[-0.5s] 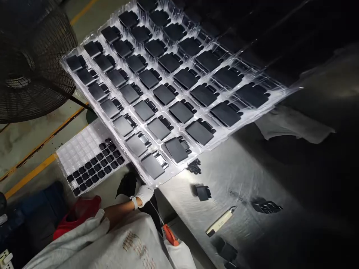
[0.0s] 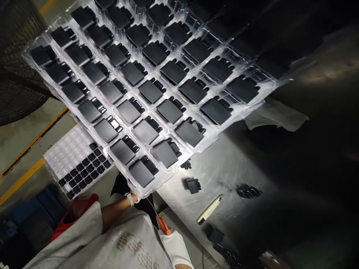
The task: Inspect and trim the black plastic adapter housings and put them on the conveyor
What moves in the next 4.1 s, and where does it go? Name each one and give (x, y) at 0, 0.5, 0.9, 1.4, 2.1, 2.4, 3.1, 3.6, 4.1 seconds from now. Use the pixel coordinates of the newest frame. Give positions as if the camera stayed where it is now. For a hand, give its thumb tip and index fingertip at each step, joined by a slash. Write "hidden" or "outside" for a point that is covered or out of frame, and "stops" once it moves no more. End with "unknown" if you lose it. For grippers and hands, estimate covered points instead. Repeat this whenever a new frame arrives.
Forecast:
black plastic adapter housing: hidden hidden (146, 197) (147, 205) (148, 214) (153, 218) (162, 232) (156, 226) (156, 225)
orange air blow gun: (164, 225) (164, 231) (159, 253) (155, 257) (156, 266) outside outside outside outside
right hand: (162, 229)/(161, 236) (161, 236)/(160, 241) (156, 255)/(157, 264) (151, 262)/(153, 265) outside outside outside outside outside

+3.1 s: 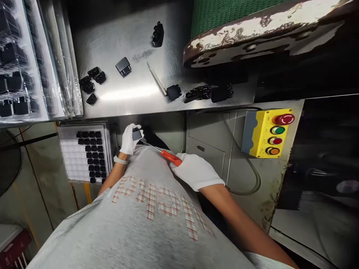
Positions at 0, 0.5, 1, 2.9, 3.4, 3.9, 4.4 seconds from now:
black plastic adapter housing: (137, 134) (135, 137) (136, 136) hidden (158, 103) (167, 89) (201, 43)
orange air blow gun: (171, 158) (171, 156) (171, 154) (182, 144) (227, 123) (219, 112) (219, 112)
right hand: (171, 161)/(174, 163) (171, 160)/(173, 161) (173, 157)/(173, 156) (182, 148)/(184, 148) (224, 112)/(219, 111) (221, 104)/(218, 105) (165, 71)/(200, 14)

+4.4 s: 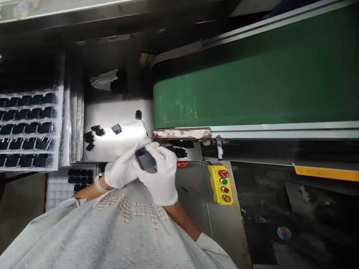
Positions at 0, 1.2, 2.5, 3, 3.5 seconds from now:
black plastic adapter housing: (146, 159) (127, 166) (126, 150) stops
left hand: (137, 143)/(150, 140) (124, 152)/(126, 161) (123, 154)/(120, 147) (94, 145)/(93, 139) (99, 138)/(95, 135)
right hand: (136, 159)/(146, 147) (123, 167)/(122, 179) (112, 137)/(108, 128) (97, 137)/(96, 135) (102, 139)/(97, 136)

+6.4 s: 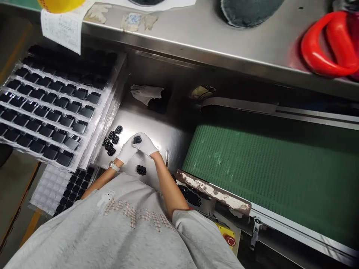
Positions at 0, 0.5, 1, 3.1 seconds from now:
small black plastic cap: (137, 140) (131, 136) (121, 132) (118, 153)
left hand: (143, 145)/(142, 140) (135, 142)/(133, 137) (128, 155)/(127, 151) (156, 208)/(147, 186)
right hand: (132, 144)/(133, 139) (127, 135)/(130, 137) (124, 133)/(126, 134) (153, 174)/(156, 165)

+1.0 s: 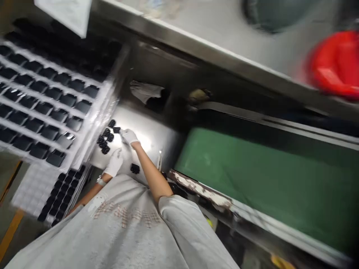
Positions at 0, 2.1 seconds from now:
small black plastic cap: (117, 130) (120, 157)
left hand: (123, 153)/(121, 149) (157, 212)/(149, 191)
right hand: (121, 131)/(122, 132) (149, 173)/(151, 164)

